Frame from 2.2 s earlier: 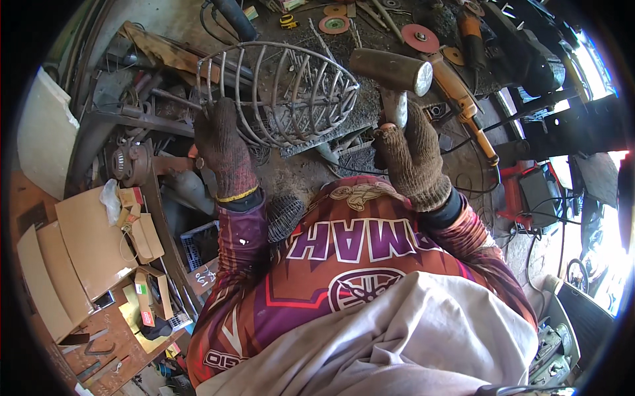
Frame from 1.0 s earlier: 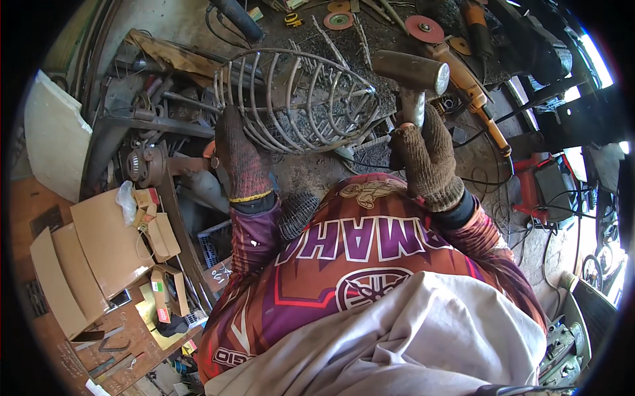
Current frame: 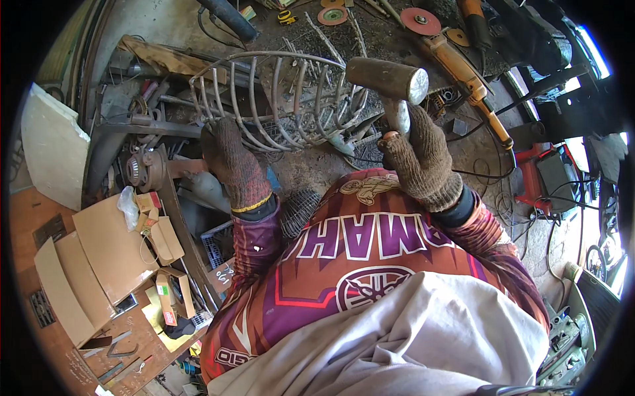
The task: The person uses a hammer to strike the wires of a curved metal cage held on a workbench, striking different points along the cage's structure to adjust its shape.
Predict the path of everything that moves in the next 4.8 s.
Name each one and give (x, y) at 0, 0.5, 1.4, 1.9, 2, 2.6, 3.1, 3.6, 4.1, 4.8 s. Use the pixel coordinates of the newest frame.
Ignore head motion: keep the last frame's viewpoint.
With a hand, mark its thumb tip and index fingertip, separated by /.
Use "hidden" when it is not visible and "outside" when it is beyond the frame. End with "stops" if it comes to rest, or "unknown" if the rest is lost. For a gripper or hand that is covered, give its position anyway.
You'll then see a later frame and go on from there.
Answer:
curved metal wire cage: (280, 100) (271, 99) (272, 96) (283, 93) (281, 94) (293, 93) (301, 93) (290, 87) (286, 100) (293, 100)
metal-handled sledge hammer: (390, 91) (517, 116) (397, 83) (385, 77) (435, 77) (399, 68) (419, 69) (423, 78) (419, 75) (432, 80)
left hand: (240, 122)/(224, 120) (231, 122)/(223, 129) (230, 118)/(222, 128) (244, 106)/(232, 118) (240, 107)/(231, 116) (249, 105)/(241, 103) (232, 104)/(242, 99) (244, 98)/(239, 104) (243, 122)/(230, 110) (243, 122)/(232, 113)
right hand: (385, 137)/(388, 109) (441, 141)/(424, 111) (390, 131)/(393, 102) (384, 127)/(387, 95) (413, 130)/(408, 93) (391, 112)/(389, 90) (409, 109)/(402, 99) (402, 124)/(399, 89) (414, 109)/(406, 105) (421, 118)/(417, 114)

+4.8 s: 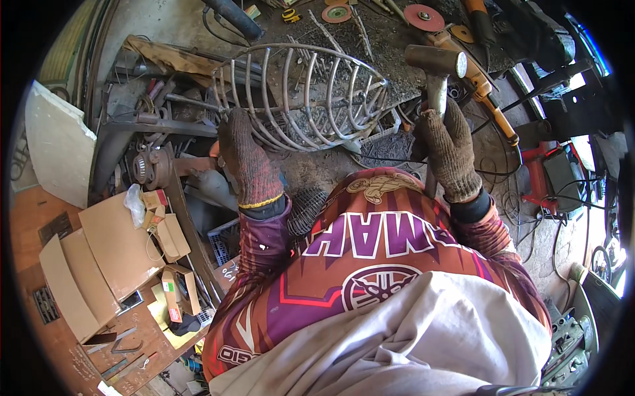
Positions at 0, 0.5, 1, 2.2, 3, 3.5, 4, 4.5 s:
curved metal wire cage: (299, 97) (273, 97) (287, 101) (305, 90) (299, 86) (304, 84) (324, 77) (331, 87)
metal-handled sledge hammer: (436, 75) (420, 69) (419, 69) (422, 73) (401, 84) (394, 91) (451, 52) (448, 41)
left hand: (249, 118)/(238, 110) (231, 118)/(229, 119) (245, 130)/(227, 122) (250, 101)/(255, 95) (245, 106)/(247, 99) (248, 102)/(247, 92) (247, 101)/(260, 96) (269, 101)/(309, 89)
right hand: (425, 113)/(421, 110) (404, 117)/(402, 101) (416, 109)/(404, 106) (413, 117)/(409, 87) (394, 128)/(396, 105) (390, 135)/(390, 107) (423, 95)/(428, 55) (411, 70)/(420, 47)

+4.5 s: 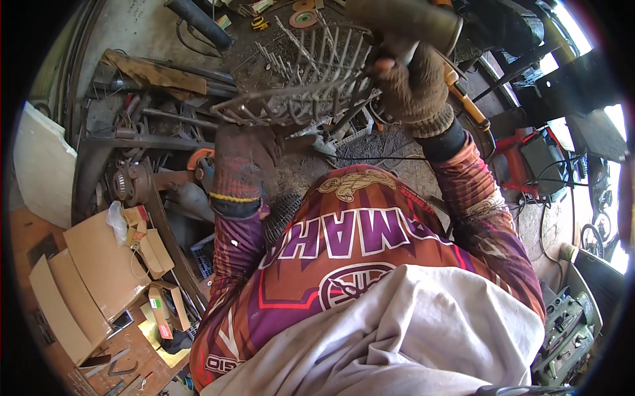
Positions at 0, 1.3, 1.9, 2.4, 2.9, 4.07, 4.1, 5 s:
curved metal wire cage: (296, 87) (283, 81) (281, 78) (272, 83) (278, 83) (270, 89) (271, 90) (276, 93)
metal-handled sledge hammer: (403, 30) (352, 76) (339, 75) (370, 74) (366, 68) (388, 75) (388, 75) (362, 90)
left hand: (237, 105)/(275, 91) (242, 91)/(243, 92) (235, 89)/(234, 90) (237, 82)/(238, 78) (230, 91)/(227, 90) (204, 103)/(211, 96) (204, 104)/(210, 96) (243, 112)/(235, 103)
right hand: (368, 61)/(377, 39) (338, 115)/(354, 81) (334, 117)/(348, 80) (349, 106)/(356, 66) (352, 110)/(350, 78) (368, 119)/(372, 89) (369, 118)/(372, 90) (347, 139)/(354, 96)

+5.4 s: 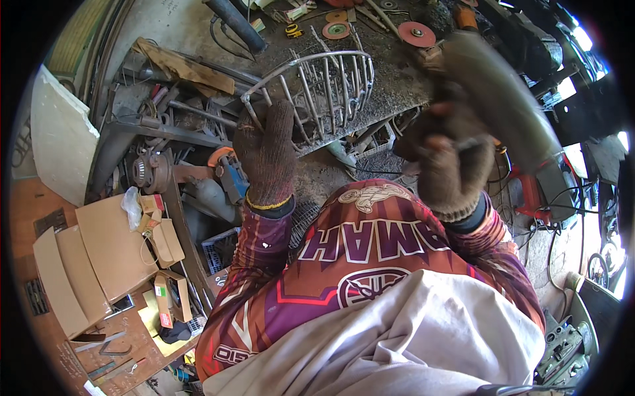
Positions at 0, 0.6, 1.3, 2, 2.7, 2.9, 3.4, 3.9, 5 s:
curved metal wire cage: (311, 98) (312, 93) (317, 92) (309, 94) (322, 100) (328, 103) (342, 112) (339, 94) (316, 100)
metal-handled sledge hammer: (491, 109) (401, 92) (382, 76) (402, 74) (439, 65) (453, 60) (434, 60) (429, 61) (384, 86)
left hand: (284, 106)/(282, 106) (270, 96)/(271, 94) (288, 97)/(286, 96) (269, 94)/(265, 94) (260, 95)/(259, 90) (273, 96)/(269, 91) (296, 104)/(292, 92) (280, 86)/(281, 93) (295, 78)/(284, 73)
right hand: (407, 140)/(409, 105) (384, 133)/(388, 96) (375, 120)/(380, 92) (386, 111)/(389, 91) (426, 94)/(421, 82) (425, 90)/(431, 68) (418, 84)/(410, 75) (415, 79)/(407, 72) (394, 122)/(396, 96)

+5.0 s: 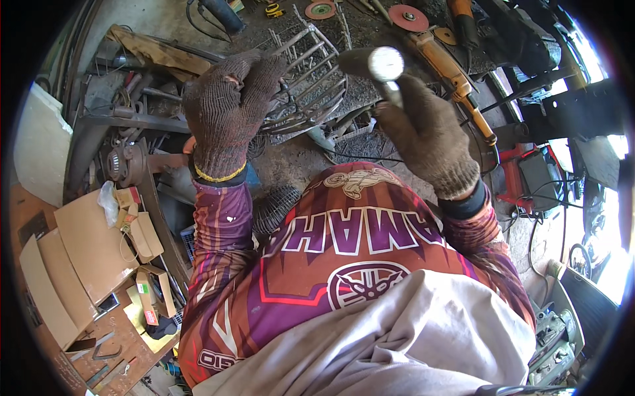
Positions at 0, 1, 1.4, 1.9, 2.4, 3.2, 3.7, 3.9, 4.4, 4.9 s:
curved metal wire cage: (298, 84) (292, 75) (294, 76) (291, 81) (306, 83) (327, 74) (338, 80) (333, 80) (334, 82) (347, 67)
metal-handled sledge hammer: (375, 71) (381, 71) (456, 80) (404, 75) (411, 79) (424, 64) (410, 124) (412, 124) (408, 129) (436, 76)
left hand: (275, 59)/(262, 54) (243, 56)/(231, 56) (250, 59)/(246, 57) (220, 58)/(224, 59) (230, 58)/(233, 68) (248, 54)/(257, 50) (265, 43)/(276, 42) (272, 60)/(281, 36) (300, 28)/(319, 18) (272, 76)/(284, 54)
right hand: (385, 111)/(388, 83) (376, 113)/(383, 88) (390, 118)/(400, 74) (399, 104)/(395, 90) (397, 109)/(400, 84) (414, 70)/(403, 67) (411, 80)/(394, 72) (408, 84)/(390, 76) (404, 91)/(386, 85) (431, 79)/(418, 72)

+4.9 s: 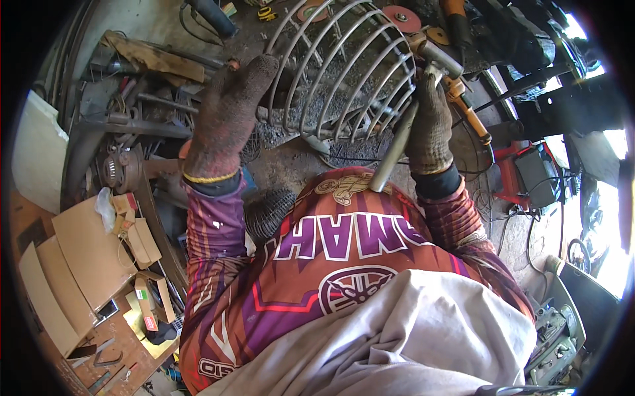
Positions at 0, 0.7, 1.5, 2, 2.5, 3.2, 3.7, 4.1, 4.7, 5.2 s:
curved metal wire cage: (339, 71) (339, 75) (305, 86) (306, 92) (302, 92) (282, 77) (294, 82) (307, 87) (310, 89) (304, 83)
metal-handled sledge hammer: (429, 77) (441, 99) (385, 96) (387, 99) (374, 94) (392, 89) (398, 89) (388, 80) (375, 71) (410, 70)
left hand: (264, 82)/(276, 60) (288, 69)/(282, 70) (289, 93)/(261, 82) (278, 88)/(256, 89) (304, 97)/(273, 85) (284, 91)/(251, 92) (251, 82)/(239, 84) (264, 82)/(255, 81) (292, 87)/(268, 75) (277, 82)/(261, 74)
right hand: (424, 81)/(411, 74) (405, 118)/(418, 87) (377, 125)/(379, 87) (374, 127)/(382, 90) (370, 126)/(376, 99) (382, 123)/(386, 102) (385, 121)/(385, 95) (376, 114)/(381, 85) (372, 103)/(380, 72) (379, 99)/(384, 74)

